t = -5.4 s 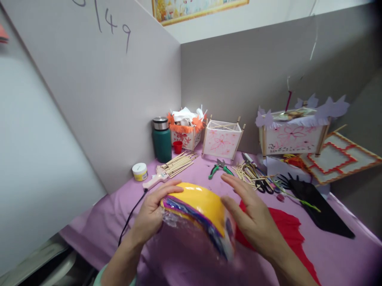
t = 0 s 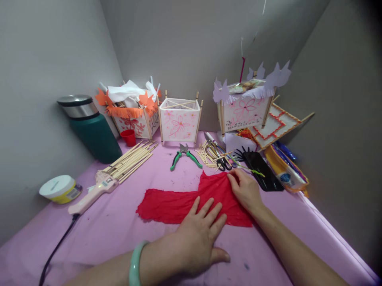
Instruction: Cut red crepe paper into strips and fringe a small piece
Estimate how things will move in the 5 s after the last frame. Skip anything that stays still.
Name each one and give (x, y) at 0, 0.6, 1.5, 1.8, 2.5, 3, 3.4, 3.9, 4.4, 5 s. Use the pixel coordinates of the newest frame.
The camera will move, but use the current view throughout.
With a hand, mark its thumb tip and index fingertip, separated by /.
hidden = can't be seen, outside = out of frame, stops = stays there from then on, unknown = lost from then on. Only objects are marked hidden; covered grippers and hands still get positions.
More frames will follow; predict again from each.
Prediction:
red crepe paper sheet: (200, 203) (213, 203) (202, 204) (202, 203) (203, 202) (203, 203) (206, 199) (208, 202) (205, 204) (214, 202)
left hand: (236, 260)/(228, 216) (202, 213)/(203, 213) (184, 227)/(171, 194) (165, 215)/(158, 192) (177, 219)/(173, 217) (169, 217)/(169, 223) (171, 211)/(180, 207) (175, 216)/(168, 192) (179, 218)/(169, 190) (226, 222)/(220, 195)
right hand: (230, 175)/(228, 176) (231, 177)/(231, 177) (204, 234)/(205, 202) (235, 228)/(243, 204) (218, 215)/(215, 219) (220, 216)/(218, 223) (199, 214)/(184, 204) (186, 221)/(191, 195) (242, 224)/(248, 206) (253, 204)/(251, 209)

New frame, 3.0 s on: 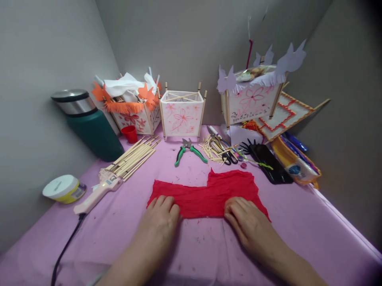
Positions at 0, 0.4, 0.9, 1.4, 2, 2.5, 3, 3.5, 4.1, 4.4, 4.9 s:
red crepe paper sheet: (210, 198) (213, 194) (214, 197) (212, 200) (225, 196) (209, 192) (202, 194) (201, 190) stops
left hand: (177, 214)/(177, 219) (179, 207)/(187, 203) (182, 212)/(174, 188) (187, 214)/(175, 186) (236, 217)/(228, 190) (238, 217)/(232, 190) (238, 218)/(228, 190) stops
right hand: (229, 212)/(227, 218) (208, 210)/(191, 200) (194, 217)/(197, 191) (252, 218)/(257, 200) (263, 198)/(261, 203) (226, 196)/(221, 181) (223, 190)/(220, 175) (213, 182)/(209, 171) (214, 176)/(208, 171) (222, 172)/(218, 174) (228, 187)/(226, 173)

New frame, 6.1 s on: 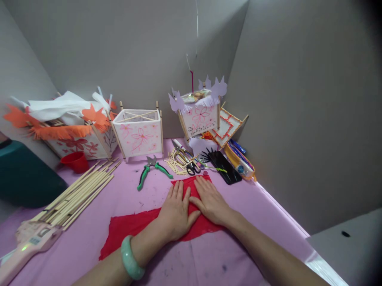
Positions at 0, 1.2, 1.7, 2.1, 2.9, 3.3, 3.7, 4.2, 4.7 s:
red crepe paper sheet: (164, 218) (181, 216) (181, 216) (181, 216) (179, 213) (181, 213) (180, 213) (177, 215) (177, 216)
left hand: (200, 211)/(190, 189) (201, 211)/(189, 188) (200, 211)/(189, 188) (200, 212)/(189, 189) (183, 246)/(179, 238) (177, 229)/(177, 232) (178, 231)/(178, 233) (169, 232)/(168, 241) (163, 239)/(166, 243)
right hand: (189, 198)/(193, 181) (215, 237)/(227, 210) (216, 242)/(225, 212) (206, 263)/(208, 222) (200, 222)/(203, 231) (196, 230)/(200, 230) (196, 222)/(199, 229) stops

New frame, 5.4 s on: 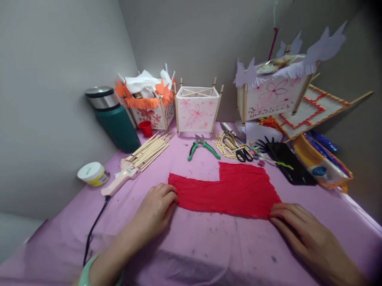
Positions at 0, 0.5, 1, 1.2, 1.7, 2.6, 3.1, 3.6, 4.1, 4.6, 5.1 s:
left hand: (174, 199)/(179, 205) (171, 203)/(175, 208) (172, 193)/(174, 195) (173, 190)/(173, 196) (172, 187)/(172, 192) (215, 233)/(210, 205) (213, 224)/(209, 201) (212, 225)/(214, 204) (211, 223)/(215, 204) (216, 218)/(220, 199) (221, 226)/(210, 200)
right hand: (279, 221)/(272, 217) (280, 224)/(277, 222) (273, 205)/(275, 210) (271, 200)/(275, 205) (265, 200)/(271, 205) (265, 200)/(272, 208) (266, 196)/(272, 204) (248, 200)/(248, 188) (238, 233)/(253, 209) (220, 225)/(221, 198) (216, 231)/(218, 199)

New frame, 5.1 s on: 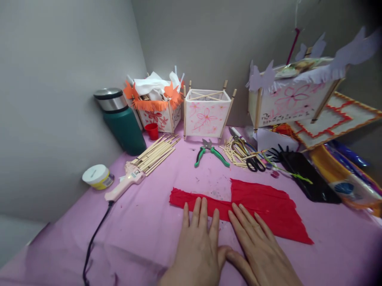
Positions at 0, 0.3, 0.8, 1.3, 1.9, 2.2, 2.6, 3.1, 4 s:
left hand: (231, 245)/(219, 212) (208, 235)/(202, 205) (190, 211)/(195, 205) (184, 208)/(189, 200) (228, 247)/(225, 212) (226, 247)/(222, 212) (227, 246)/(221, 212) (224, 245)/(221, 211) (224, 243)/(221, 212)
right hand: (225, 250)/(228, 213) (227, 248)/(229, 213) (227, 247)/(229, 213) (226, 248)/(227, 211) (225, 247)/(226, 212) (272, 239)/(282, 212) (239, 206)/(233, 203) (236, 196)/(235, 201) (247, 244)/(251, 208)

